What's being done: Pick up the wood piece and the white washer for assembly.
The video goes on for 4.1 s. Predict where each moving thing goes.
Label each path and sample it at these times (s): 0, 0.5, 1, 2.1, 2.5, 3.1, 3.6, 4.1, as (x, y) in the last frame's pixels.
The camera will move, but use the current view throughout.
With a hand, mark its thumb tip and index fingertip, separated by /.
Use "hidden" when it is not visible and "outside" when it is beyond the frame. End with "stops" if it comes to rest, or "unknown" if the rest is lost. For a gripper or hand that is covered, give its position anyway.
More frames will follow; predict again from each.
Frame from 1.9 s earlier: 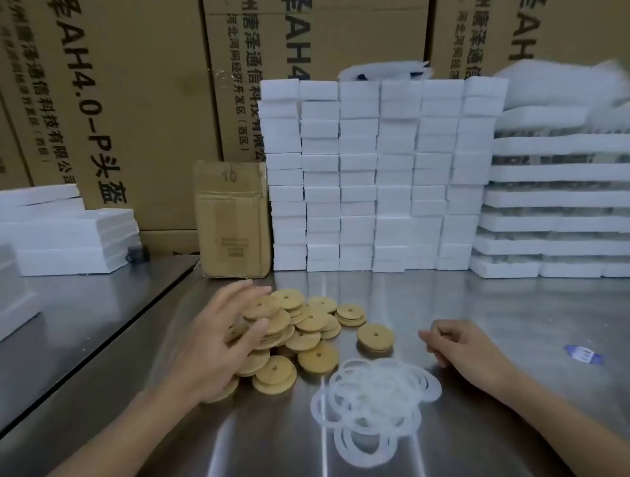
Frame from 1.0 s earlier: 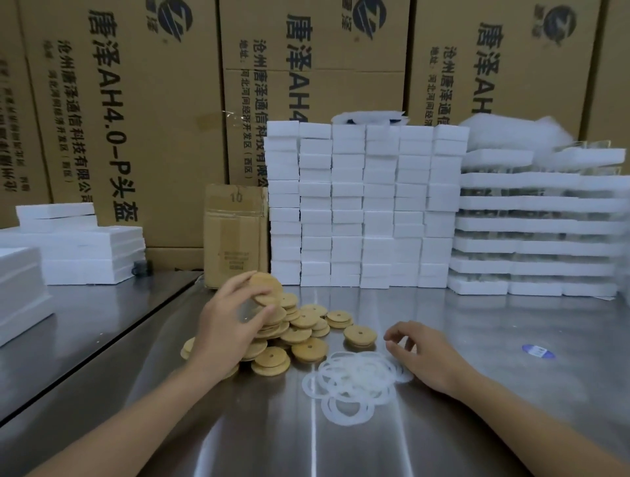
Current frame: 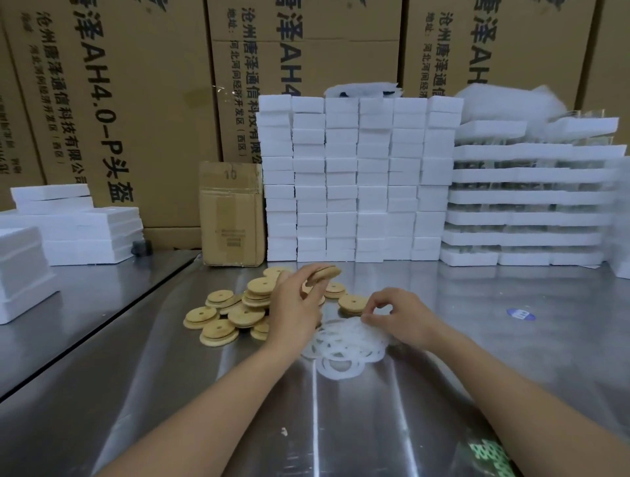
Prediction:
round wooden lid with hole: (324, 275) (321, 277) (315, 280) (337, 312) (341, 316) stops
white silicone washer: hidden (358, 319) (377, 279) (337, 309) (340, 316) (338, 315) (340, 316) (342, 319)
left hand: (325, 277)/(331, 262) (309, 288)/(325, 265) (313, 282)/(319, 255) (341, 302)/(353, 289) (341, 304)/(347, 296) (339, 298)/(343, 300) (337, 303)/(336, 302) (345, 304)/(339, 302)
right hand: (365, 317)/(368, 320) (362, 308)/(365, 310) (370, 275)/(366, 272) (347, 303)/(344, 297) (350, 304)/(349, 307) (352, 307)/(355, 309) (353, 306)/(357, 311) (345, 301)/(349, 304)

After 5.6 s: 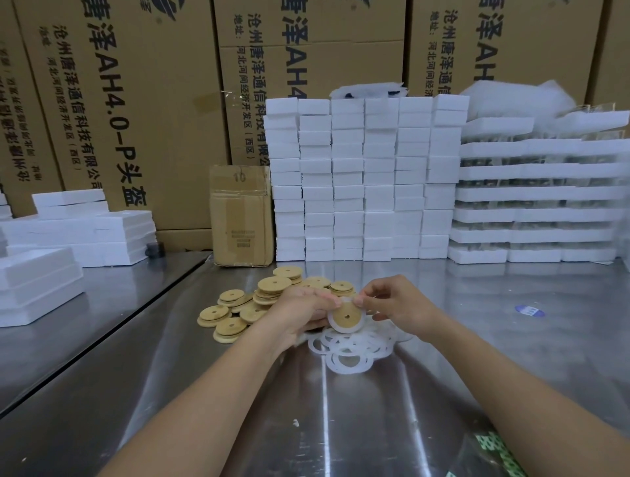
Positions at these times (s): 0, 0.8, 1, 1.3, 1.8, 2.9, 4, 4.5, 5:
left hand: (344, 302)/(339, 300) (342, 306)/(349, 289) (341, 304)/(349, 294) (338, 304)/(346, 296) (344, 306)/(352, 292) (345, 311)/(353, 284) (350, 306)/(357, 289) (350, 309)/(358, 293) (356, 310)/(361, 295)
right hand: (355, 299)/(361, 306) (357, 303)/(360, 309) (357, 304)/(361, 310) (356, 310)/(363, 317) (355, 307)/(358, 310) (355, 299)/(356, 305) (363, 299)/(366, 304) (370, 304)/(373, 309) (362, 309)/(366, 314)

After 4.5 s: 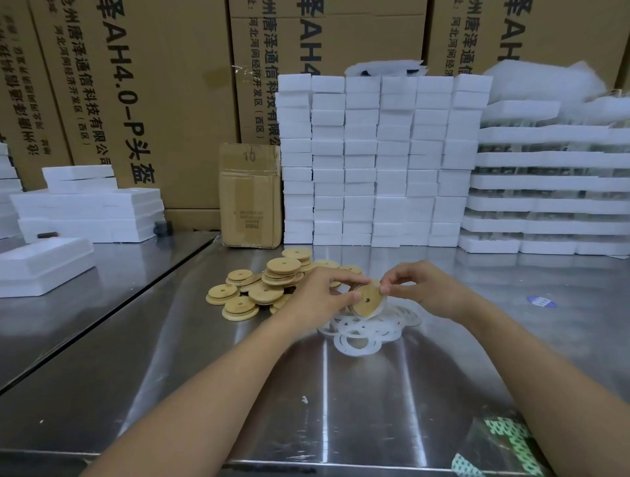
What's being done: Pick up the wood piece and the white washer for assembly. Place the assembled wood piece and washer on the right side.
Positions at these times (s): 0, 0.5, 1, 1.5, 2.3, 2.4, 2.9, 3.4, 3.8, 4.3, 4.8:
round wooden lid with hole: (367, 300) (359, 300) (357, 300) (351, 298) (350, 294) (351, 292) (357, 298) (360, 289) (386, 276) (436, 295) (397, 250)
white silicone washer: (368, 301) (358, 300) (356, 300) (349, 298) (348, 296) (349, 294) (362, 289) (374, 283) (384, 279) hidden hidden
round wooden lid with hole: (283, 266) (283, 266) (283, 266) (283, 266) (283, 266) (283, 266) (283, 266) (283, 266) (283, 266) (283, 266) (303, 266)
left hand: (359, 292)/(368, 277) (366, 293)/(371, 278) (356, 296)/(366, 281) (362, 294)/(367, 282) (350, 285)/(362, 272) (352, 284)/(362, 270) (354, 285)/(354, 282) (351, 278)/(345, 284) (347, 274)/(349, 276) (347, 278)/(351, 280) (320, 267)/(320, 256)
right hand: (380, 288)/(383, 293) (372, 293)/(376, 298) (376, 308)/(379, 313) (359, 298)/(372, 306) (363, 305)/(370, 309) (364, 297)/(369, 303) (364, 291)/(370, 295) (369, 278)/(376, 295) (392, 269)/(402, 277) (443, 282)/(445, 285) (428, 297)/(416, 284)

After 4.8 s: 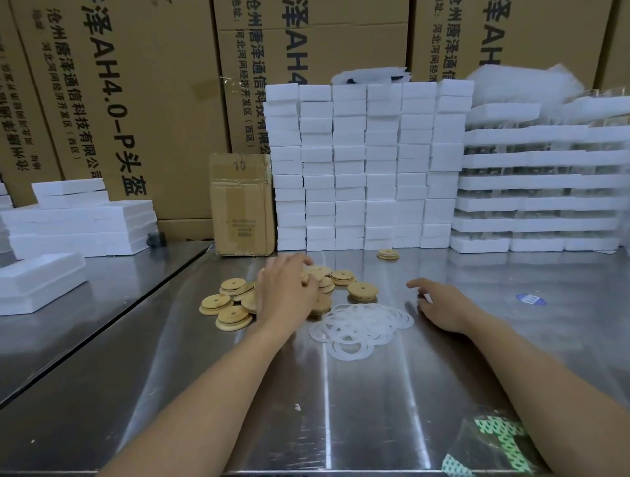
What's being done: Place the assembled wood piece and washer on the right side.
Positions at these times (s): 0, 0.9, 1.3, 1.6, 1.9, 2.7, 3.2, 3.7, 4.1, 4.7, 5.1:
round wooden lid with hole: (294, 274) (330, 274) (347, 304) (346, 307) (345, 306) (346, 305) (341, 301) (349, 298) (350, 302) stops
white silicone washer: hidden hidden hidden hidden (383, 316) (376, 306) (360, 285) (351, 295) (348, 299) (352, 303) (354, 301)
left hand: (311, 274)/(311, 262) (329, 255)/(324, 281) (349, 287)/(357, 284) (348, 291)/(356, 287) (351, 297)/(356, 286) (350, 295)/(358, 287) (346, 292)/(349, 273) (356, 292)/(363, 278) (346, 286)/(362, 279) (347, 285)/(348, 288) (348, 287)/(348, 287)
right hand: (420, 299)/(408, 287) (372, 308)/(381, 307) (371, 316)/(369, 311) (371, 310)/(376, 309) (374, 308)/(375, 307) (373, 294)/(367, 297) (366, 277)/(352, 271) (355, 292)/(349, 280) (353, 288)/(351, 280) (359, 288)/(360, 290) (363, 287)/(363, 292)

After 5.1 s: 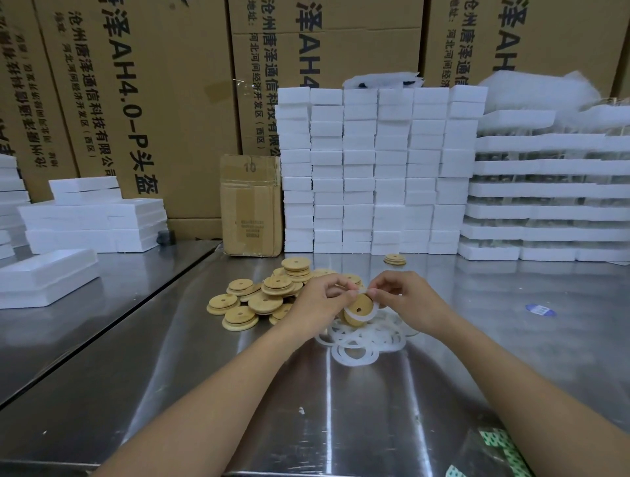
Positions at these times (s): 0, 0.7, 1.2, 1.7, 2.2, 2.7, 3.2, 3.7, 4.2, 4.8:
left hand: (354, 291)/(355, 292) (350, 292)/(350, 295) (350, 295)/(345, 295) (351, 293)/(353, 282) (355, 297)/(358, 287) (357, 301)/(362, 286) (359, 293)/(359, 282) (351, 289)/(354, 276) (357, 292)/(358, 288) (354, 294)/(359, 285)

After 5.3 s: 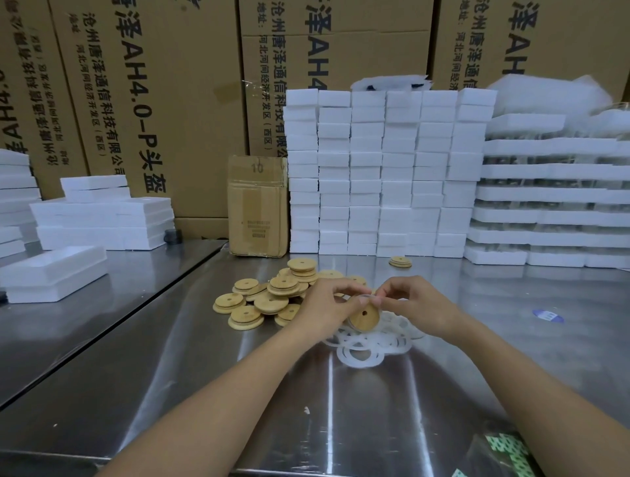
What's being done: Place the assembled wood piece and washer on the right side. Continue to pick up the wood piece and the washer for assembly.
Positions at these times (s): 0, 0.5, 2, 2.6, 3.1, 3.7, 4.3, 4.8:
round wooden lid with hole: (363, 314) (359, 310) (435, 305) (375, 263) stops
round wooden lid with hole: (302, 265) (302, 265) (302, 265) (305, 267) (307, 269) (343, 309) stops
left hand: (369, 298)/(370, 290) (357, 296)/(362, 288) (348, 280)/(351, 278) (318, 278)/(322, 259) (308, 278)/(300, 275) (315, 281)/(318, 270) (321, 288)/(312, 267) (317, 286)/(312, 276)
right hand: (371, 298)/(376, 305) (382, 310)/(384, 314) (427, 305)/(443, 290) (410, 310)/(406, 308) (396, 314)/(396, 317) (388, 314)/(391, 316) stops

